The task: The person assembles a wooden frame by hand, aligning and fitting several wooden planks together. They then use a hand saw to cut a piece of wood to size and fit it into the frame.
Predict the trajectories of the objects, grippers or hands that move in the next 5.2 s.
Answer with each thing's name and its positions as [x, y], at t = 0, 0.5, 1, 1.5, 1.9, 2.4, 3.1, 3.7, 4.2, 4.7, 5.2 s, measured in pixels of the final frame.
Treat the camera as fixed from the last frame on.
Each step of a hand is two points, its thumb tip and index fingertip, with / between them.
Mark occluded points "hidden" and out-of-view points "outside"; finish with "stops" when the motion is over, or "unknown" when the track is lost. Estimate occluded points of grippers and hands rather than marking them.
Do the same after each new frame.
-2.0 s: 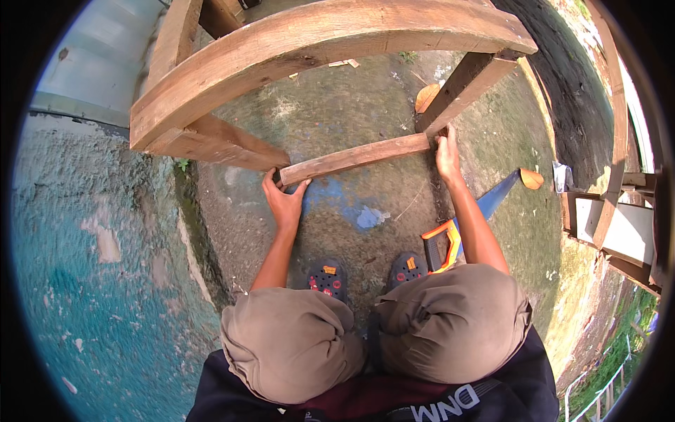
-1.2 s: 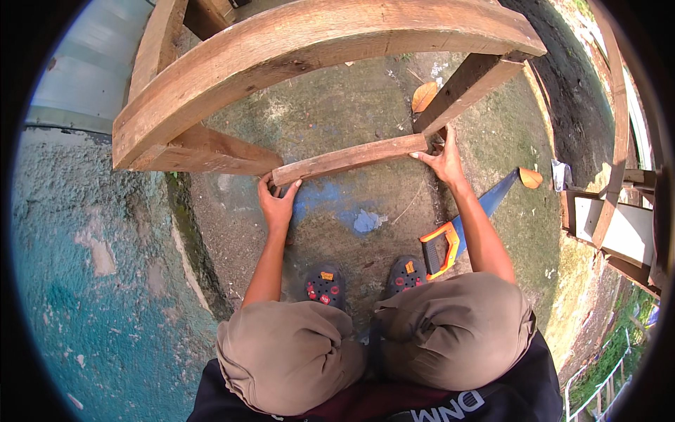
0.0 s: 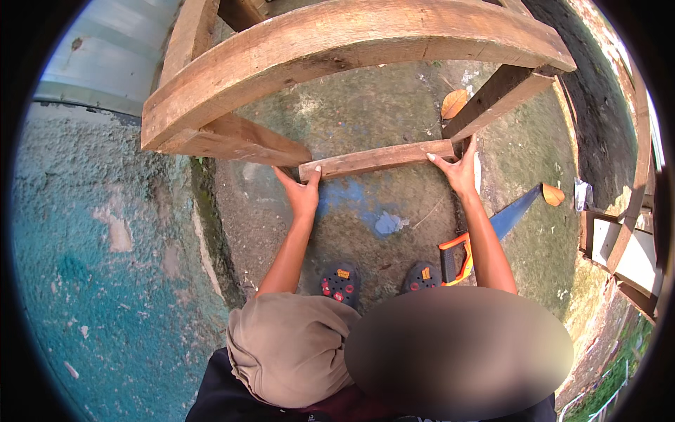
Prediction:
short wooden plank: [377, 158] [389, 177] [452, 184] [536, 137] [474, 84] [466, 88] [471, 82] [498, 190] [501, 169] [507, 162] [414, 183]
left hand: [316, 167]/[273, 162] [330, 191]/[314, 175] [372, 178]/[372, 152] [388, 7]/[343, 24] outside outside outside [150, 155]/[166, 122] [173, 155]/[183, 122] [193, 149]/[202, 122] [213, 150]/[230, 124]
right hand: [431, 153]/[470, 129] [434, 191]/[458, 156] [460, 209]/[477, 175] [519, 160]/[511, 156] [483, 97]/[475, 98] [472, 99]/[465, 97] [483, 114]/[479, 108] [469, 214]/[482, 200] [474, 189]/[495, 158] [469, 194]/[489, 165] [401, 255]/[433, 221]

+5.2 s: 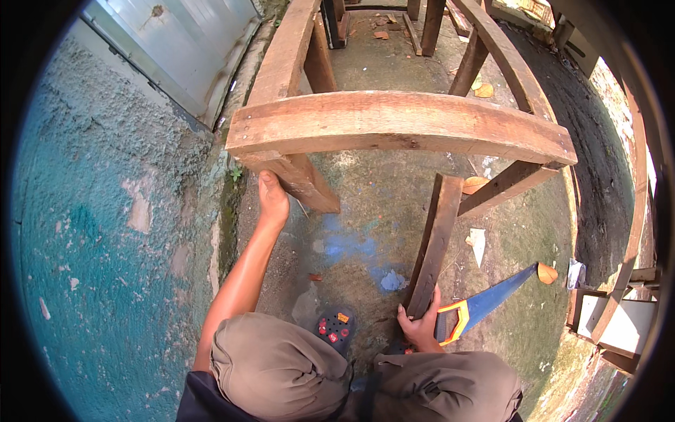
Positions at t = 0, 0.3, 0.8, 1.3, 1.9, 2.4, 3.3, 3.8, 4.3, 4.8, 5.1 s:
short wooden plank: [436, 241] [394, 201] [403, 206] [374, 130] [361, 160] [413, 241] [521, 221] stops
blue hand saw with orange handle: [480, 304] [480, 304] [480, 304] [480, 304] [480, 304] [480, 304] [480, 304] [482, 306] [529, 322] [566, 283] [566, 283]
left hand: [261, 172]/[277, 154] [253, 164]/[284, 147] [290, 193]/[313, 178] [318, 204]/[317, 182] [329, 222]/[312, 202] [388, 229]/[388, 223] [549, 146]/[546, 107] [541, 162]/[523, 110] [535, 166]/[523, 117] [534, 167]/[513, 119] [529, 177]/[503, 118]
right hand: [400, 309]/[435, 283] [389, 234]/[400, 221] [393, 224]/[395, 215] [364, 173]/[368, 167] [345, 186]/[359, 180] [433, 284]/[433, 283] [503, 251]/[511, 251] [424, 318]/[439, 314] [492, 357]/[505, 350] [500, 233]/[514, 210] [460, 219]/[467, 187]

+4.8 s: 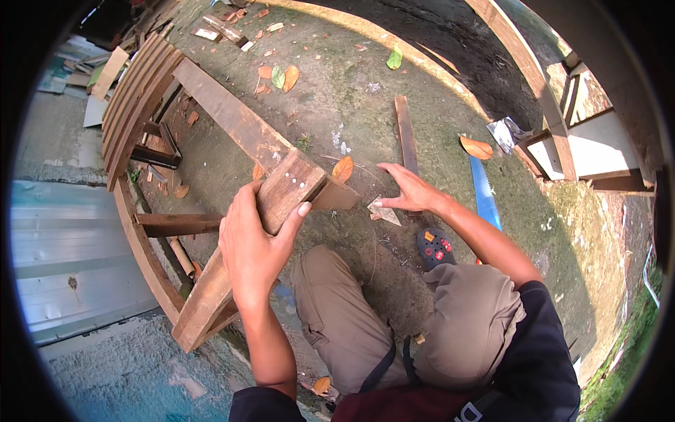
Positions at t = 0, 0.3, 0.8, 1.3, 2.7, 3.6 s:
left hand: [305, 206]/[260, 188] [310, 217]/[253, 199] [284, 242]/[233, 204] [277, 239]/[220, 219] [276, 253]/[215, 237] [291, 258]/[224, 247]
right hand: [379, 205]/[380, 167] [342, 224]/[330, 191] [349, 177]/[331, 185] [338, 176]/[330, 179] [331, 186]/[324, 204] [260, 150]/[262, 126]

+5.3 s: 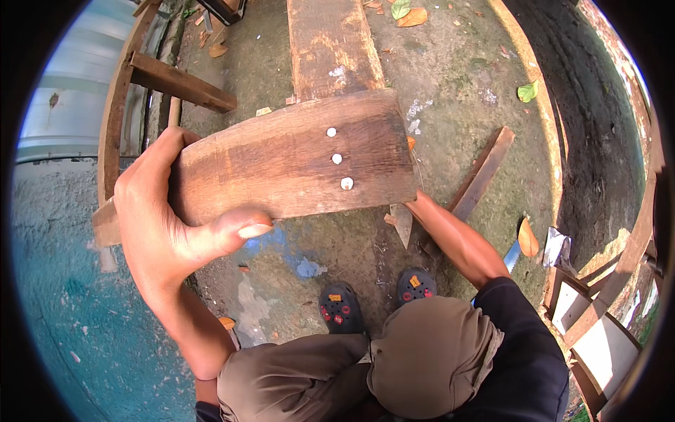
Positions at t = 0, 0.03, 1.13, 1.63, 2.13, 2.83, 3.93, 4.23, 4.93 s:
wooden bench frame with legs: [232, 127] [232, 127] [232, 127] [232, 127] [232, 127] [232, 127] [215, 107] [216, 107] [227, 110]
left hand: [277, 219]/[191, 159] [272, 218]/[188, 157] [325, 202]/[269, 87] [325, 190]/[261, 93] [320, 187]/[255, 94] [320, 199]/[255, 100] [269, 208]/[204, 127] [266, 201]/[200, 126] [273, 190]/[209, 121]
right hand: [367, 150]/[355, 169] [368, 152]/[355, 171] [384, 131]/[352, 140] [370, 136]/[356, 150] [451, 179]/[480, 163] [359, 197]/[374, 166] stops

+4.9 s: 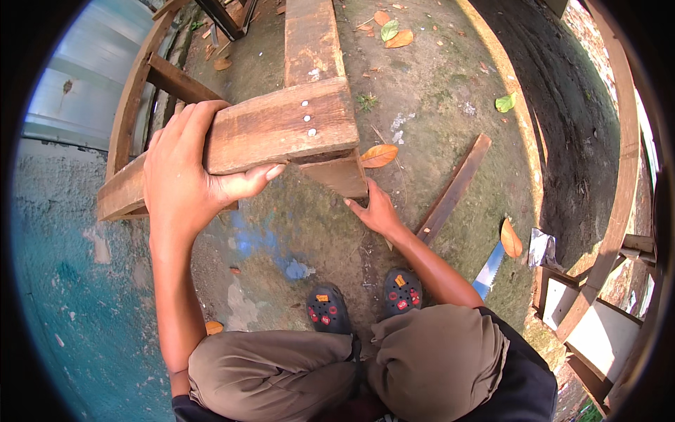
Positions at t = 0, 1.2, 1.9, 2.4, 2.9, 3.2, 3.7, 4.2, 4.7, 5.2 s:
wooden bench frame with legs: [237, 105] [224, 66] [248, 40] outside outside outside [400, 68] [357, 87] [352, 88] [377, 78]
left hand: [269, 171]/[224, 110] [120, 206]/[128, 187] [84, 188]/[114, 145] [158, 164]/[173, 110] [212, 189]/[209, 171] [167, 170]/[157, 157] [176, 164]/[140, 141] [101, 128]/[136, 116] [103, 138]/[133, 140] [237, 154]/[246, 153]
right hand: [349, 202]/[365, 176] [312, 37]/[341, 19] [501, 25]/[509, 16] [408, 93]/[463, 15] [559, 86]/[527, 37] [547, 118]/[517, 66] [492, 194]/[480, 153] [532, 188]/[505, 136] [559, 168]/[541, 114] [537, 171]/[516, 118]

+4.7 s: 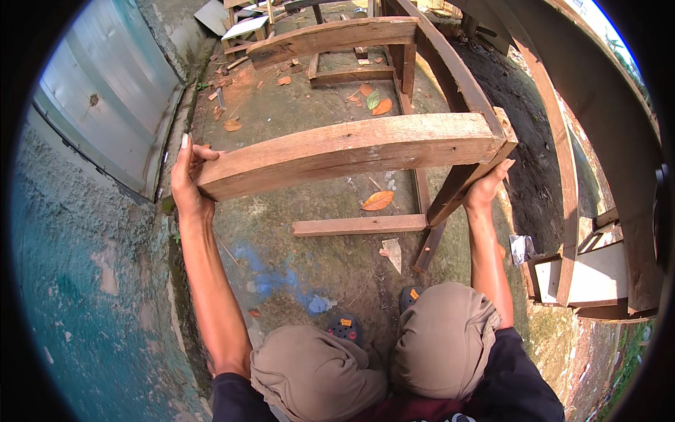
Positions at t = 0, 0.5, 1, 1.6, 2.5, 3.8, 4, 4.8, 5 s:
wooden bench frame with legs: [392, 132] [389, 132] [390, 143] [385, 141] [392, 171] [392, 165] [401, 171] [414, 184] [415, 186]
left hand: [181, 140]/[207, 153] [267, 198]/[270, 200] [335, 243]/[317, 228] [299, 248]/[281, 230] [306, 263]/[299, 248] [277, 146]/[278, 152] [290, 151]/[290, 155] [222, 203]/[230, 191] [223, 210]/[224, 197]
right hand: [506, 161]/[491, 136] [493, 165]/[476, 144] [479, 167]/[480, 147] [489, 209]/[487, 187] [522, 279]/[484, 234] [485, 258]/[469, 232] [487, 253]/[479, 234] [496, 122]/[471, 134] [490, 120]/[466, 133]

